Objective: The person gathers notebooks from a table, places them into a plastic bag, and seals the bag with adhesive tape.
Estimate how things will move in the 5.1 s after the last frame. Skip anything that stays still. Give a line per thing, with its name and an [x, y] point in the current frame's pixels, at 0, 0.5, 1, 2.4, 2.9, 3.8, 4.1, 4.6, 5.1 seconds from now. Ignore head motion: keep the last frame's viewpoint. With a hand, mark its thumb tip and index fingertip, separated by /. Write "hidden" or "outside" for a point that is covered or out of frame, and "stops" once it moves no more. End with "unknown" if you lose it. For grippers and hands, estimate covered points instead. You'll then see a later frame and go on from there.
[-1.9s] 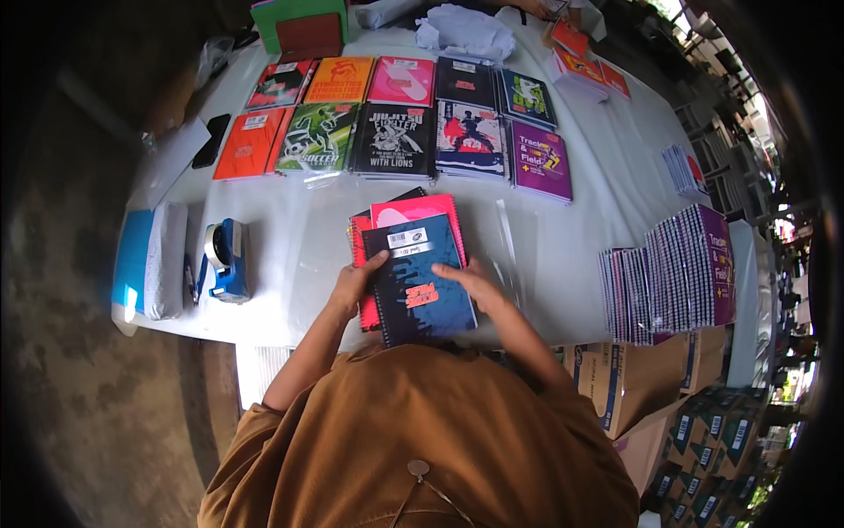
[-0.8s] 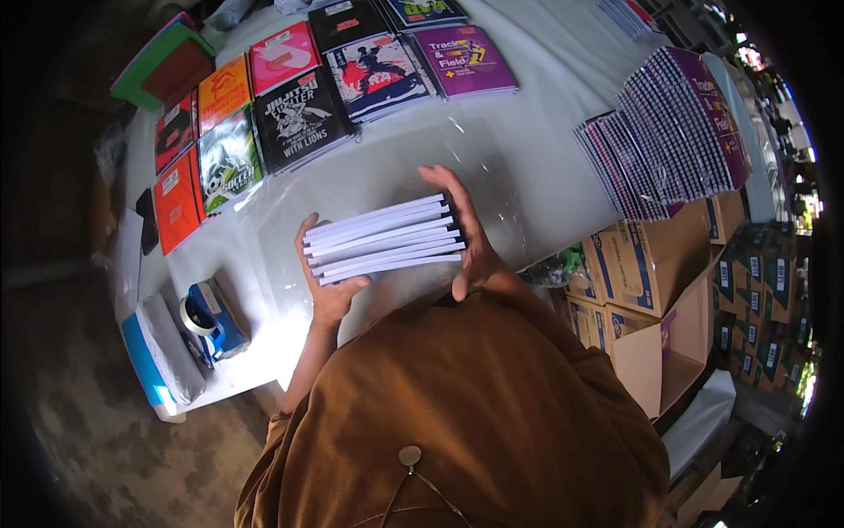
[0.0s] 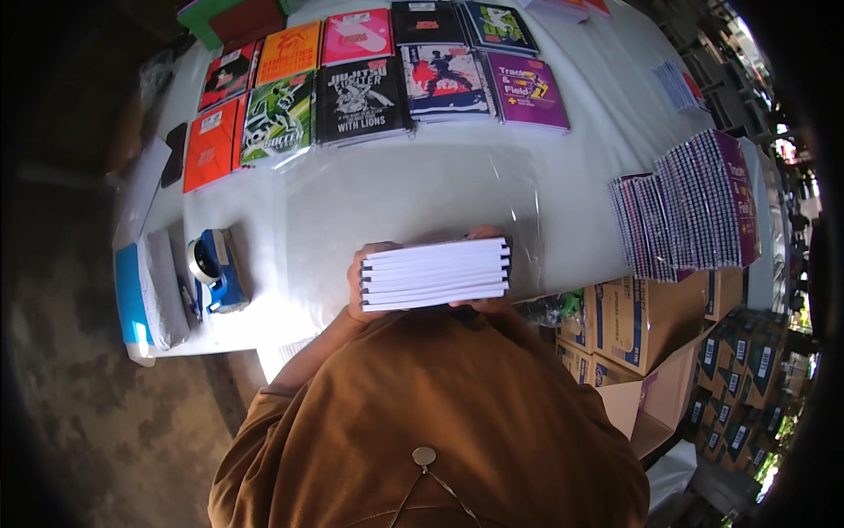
stack of spiral notebooks: [434, 275] [422, 232] [420, 230] [420, 235] stops
clear plastic wrap: [415, 211] [415, 211] [415, 211] [415, 211] [415, 211] [414, 246] [416, 245] [422, 246] [414, 232]
left hand: [415, 300]/[392, 252] [411, 254]/[405, 253] [384, 227]/[362, 199] [384, 246]/[366, 198] [343, 235]/[318, 210] [320, 295]/[327, 287] [332, 258]/[330, 269] [431, 260]/[429, 249] [424, 152]/[404, 148]
right hand: [454, 301]/[477, 230] [440, 251]/[451, 258] [457, 222]/[468, 198] [456, 226]/[474, 194] [515, 220]/[550, 205] [522, 291]/[516, 277] [522, 236]/[525, 239] [432, 253]/[426, 251] [406, 251]/[415, 252]

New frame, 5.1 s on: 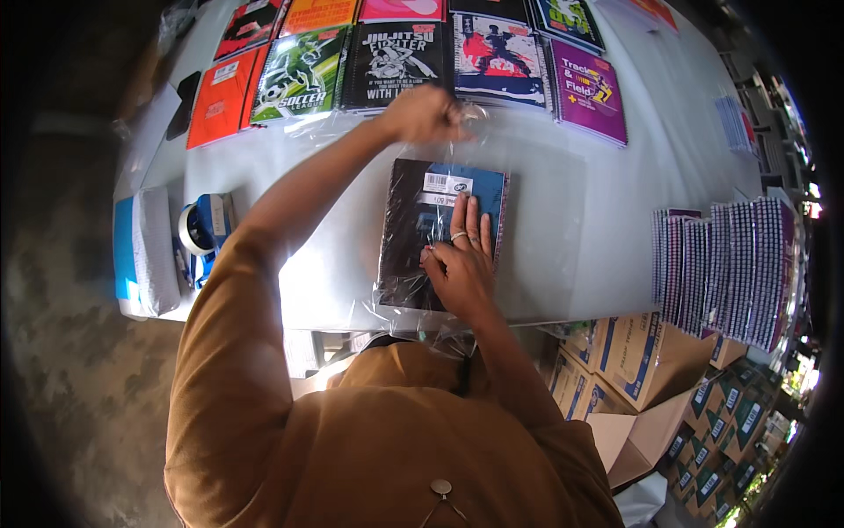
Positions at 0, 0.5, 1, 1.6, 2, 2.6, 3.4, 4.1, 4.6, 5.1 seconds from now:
stack of spiral notebooks: [442, 235] [443, 237] [454, 235] [452, 231] [449, 231] [446, 231] [454, 230] [464, 218] [465, 225] [493, 226]
clear plastic wrap: [439, 227] [441, 237] [453, 241] [449, 239] [446, 241] [444, 244] [452, 258] [465, 230] [443, 237] [478, 231]
left hand: [466, 139]/[444, 130] [438, 226]/[434, 181] [414, 363]/[449, 284] [200, 254]/[204, 253] [209, 296]/[222, 290] [405, 231]/[359, 206] [358, 214]/[376, 177] [447, 245]/[454, 218] [323, 322]/[367, 161] [259, 26]/outside
right hand: [427, 251]/[436, 252] [438, 262]/[442, 261] [443, 260]/[448, 270] [445, 249]/[427, 218] [435, 248]/[446, 180] [425, 259]/[459, 165] [473, 239]/[522, 167] [521, 199]/[541, 168] [455, 268]/[453, 225] [436, 259]/[438, 221]

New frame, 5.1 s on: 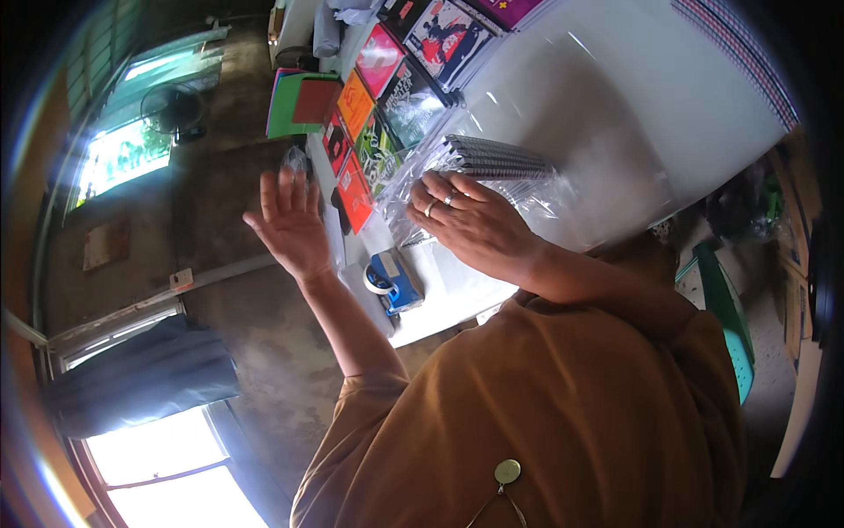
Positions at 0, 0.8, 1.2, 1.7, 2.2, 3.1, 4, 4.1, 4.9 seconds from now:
stack of spiral notebooks: [481, 169] [459, 181] [465, 174] [467, 174] [473, 182] [447, 158] stops
clear plastic wrap: [468, 182] [458, 211] [460, 207] [463, 202] [476, 201] [347, 225] [364, 181] [352, 189] [396, 165]
left hand: [269, 202]/[280, 171] [415, 261]/[398, 255] [399, 291]/[408, 292] [353, 290]/[364, 292] [492, 216]/[507, 247] [320, 254]/[296, 222] [274, 171]/[290, 181] [259, 182]/[275, 186] [306, 223]/[319, 209]
right hand: [441, 222]/[418, 200] [471, 198]/[463, 203] [477, 189]/[473, 201] [479, 194]/[478, 200] [474, 223]/[438, 199] [314, 146]/[304, 136] [312, 80]/[317, 70] [294, 68]/[298, 55] [479, 259]/[446, 224]

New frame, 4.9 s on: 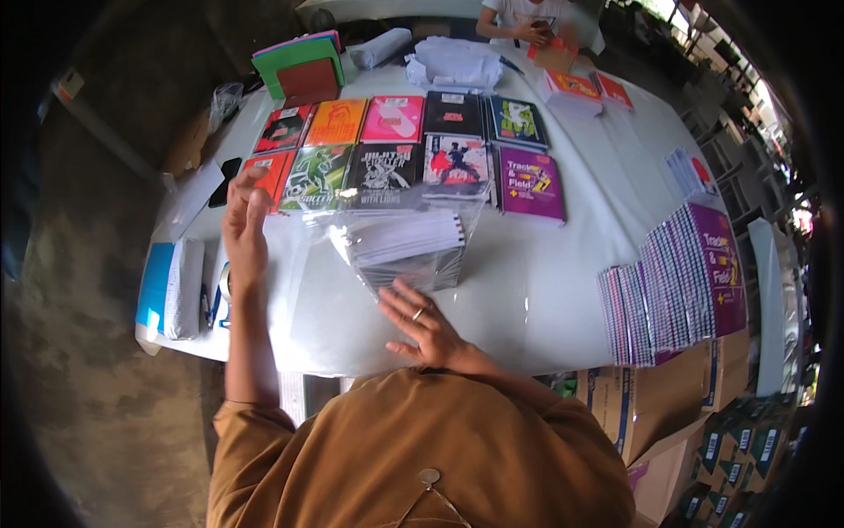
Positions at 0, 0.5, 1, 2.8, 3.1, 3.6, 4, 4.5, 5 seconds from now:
stack of spiral notebooks: [410, 247] [411, 253] [410, 243] [417, 263] [409, 255] [408, 253] [426, 306] [747, 311] [709, 271]
clear plastic wrap: [402, 238] [419, 237] [435, 224] [371, 293] [367, 271] [392, 260] [439, 309] [753, 342] [713, 292]
left hand: [284, 199]/[298, 196] [392, 272]/[387, 249] [386, 221]/[378, 182] [247, 342]/[254, 336] [228, 272]/[239, 283] [418, 279]/[405, 307] [381, 271]/[397, 279] [729, 218]/[699, 198] [640, 171]/[643, 184]
right hand: [390, 343]/[386, 302] [415, 230]/[416, 194] [417, 268]/[413, 240] [464, 238]/[465, 239] [464, 250]/[459, 253] [438, 271]/[421, 247] [446, 328]/[421, 305] [742, 323]/[765, 291] [691, 314]/[695, 326]

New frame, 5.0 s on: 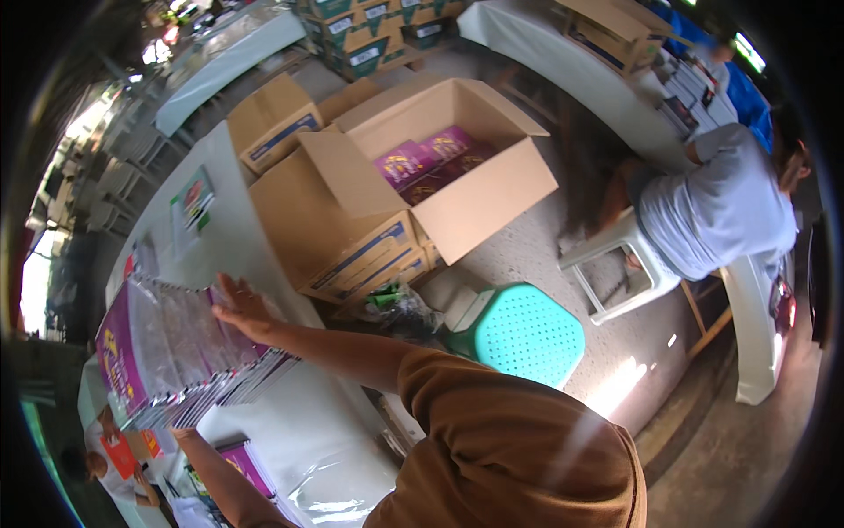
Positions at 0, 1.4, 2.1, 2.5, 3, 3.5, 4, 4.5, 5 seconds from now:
stack of spiral notebooks: [165, 341] [158, 365] stops
clear plastic wrap: [171, 341] [158, 365] stops
purple Track & Field notebook: [244, 469] [244, 469] [244, 469] [233, 458] [334, 527] outside stops
white, red and navy karate notebook: outside outside outside outside outside [273, 526] outside [361, 525] hidden
left hand: [162, 405]/[168, 393] [416, 521]/outside outside outside outside outside outside outside outside

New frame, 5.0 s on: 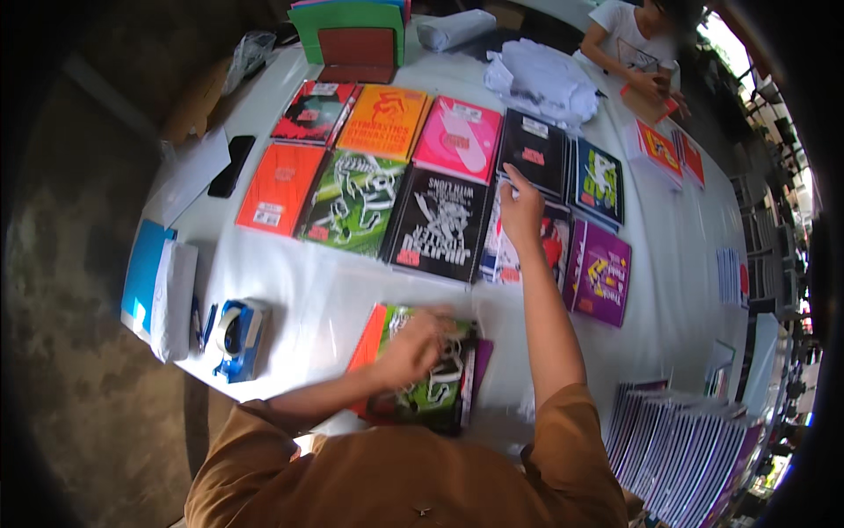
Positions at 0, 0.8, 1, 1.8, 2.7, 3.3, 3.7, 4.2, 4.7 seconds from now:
red and black notebook: [315, 112] [408, 130] [393, 124] [277, 313] [373, 345] [381, 317] [387, 338] hidden hidden
pink notebook: [459, 137] [559, 86] [557, 156] hidden [452, 314] [452, 314] [458, 325] hidden hidden
yellow-orange gymnastics notebook: [384, 121] [384, 121] [365, 88] [389, 417] hidden hidden hidden hidden hidden
black notebook with red print: [533, 152] [533, 152] [514, 133] [436, 353] [433, 373] [459, 381] [464, 370] hidden hidden
dark blue and lime notebook: [599, 182] [599, 182] [599, 182] [599, 182] [599, 182] [392, 371] [408, 363] hidden hidden
left hand: [432, 340]/[443, 323] [386, 133]/[363, 126] [377, 122]/[356, 113] [232, 376]/[246, 358] [428, 403]/[425, 364] [385, 360]/[342, 324] [399, 373]/[373, 334] [394, 444]/[381, 361] [407, 416]/[399, 385]
right hand: [499, 182]/[501, 164] [534, 130]/[539, 112] [498, 154]/[526, 153] [474, 372]/[476, 360] [615, 216]/[631, 223] [463, 384]/[477, 363] [438, 404]/[463, 370] [439, 447]/[486, 394] [431, 417]/[458, 391]

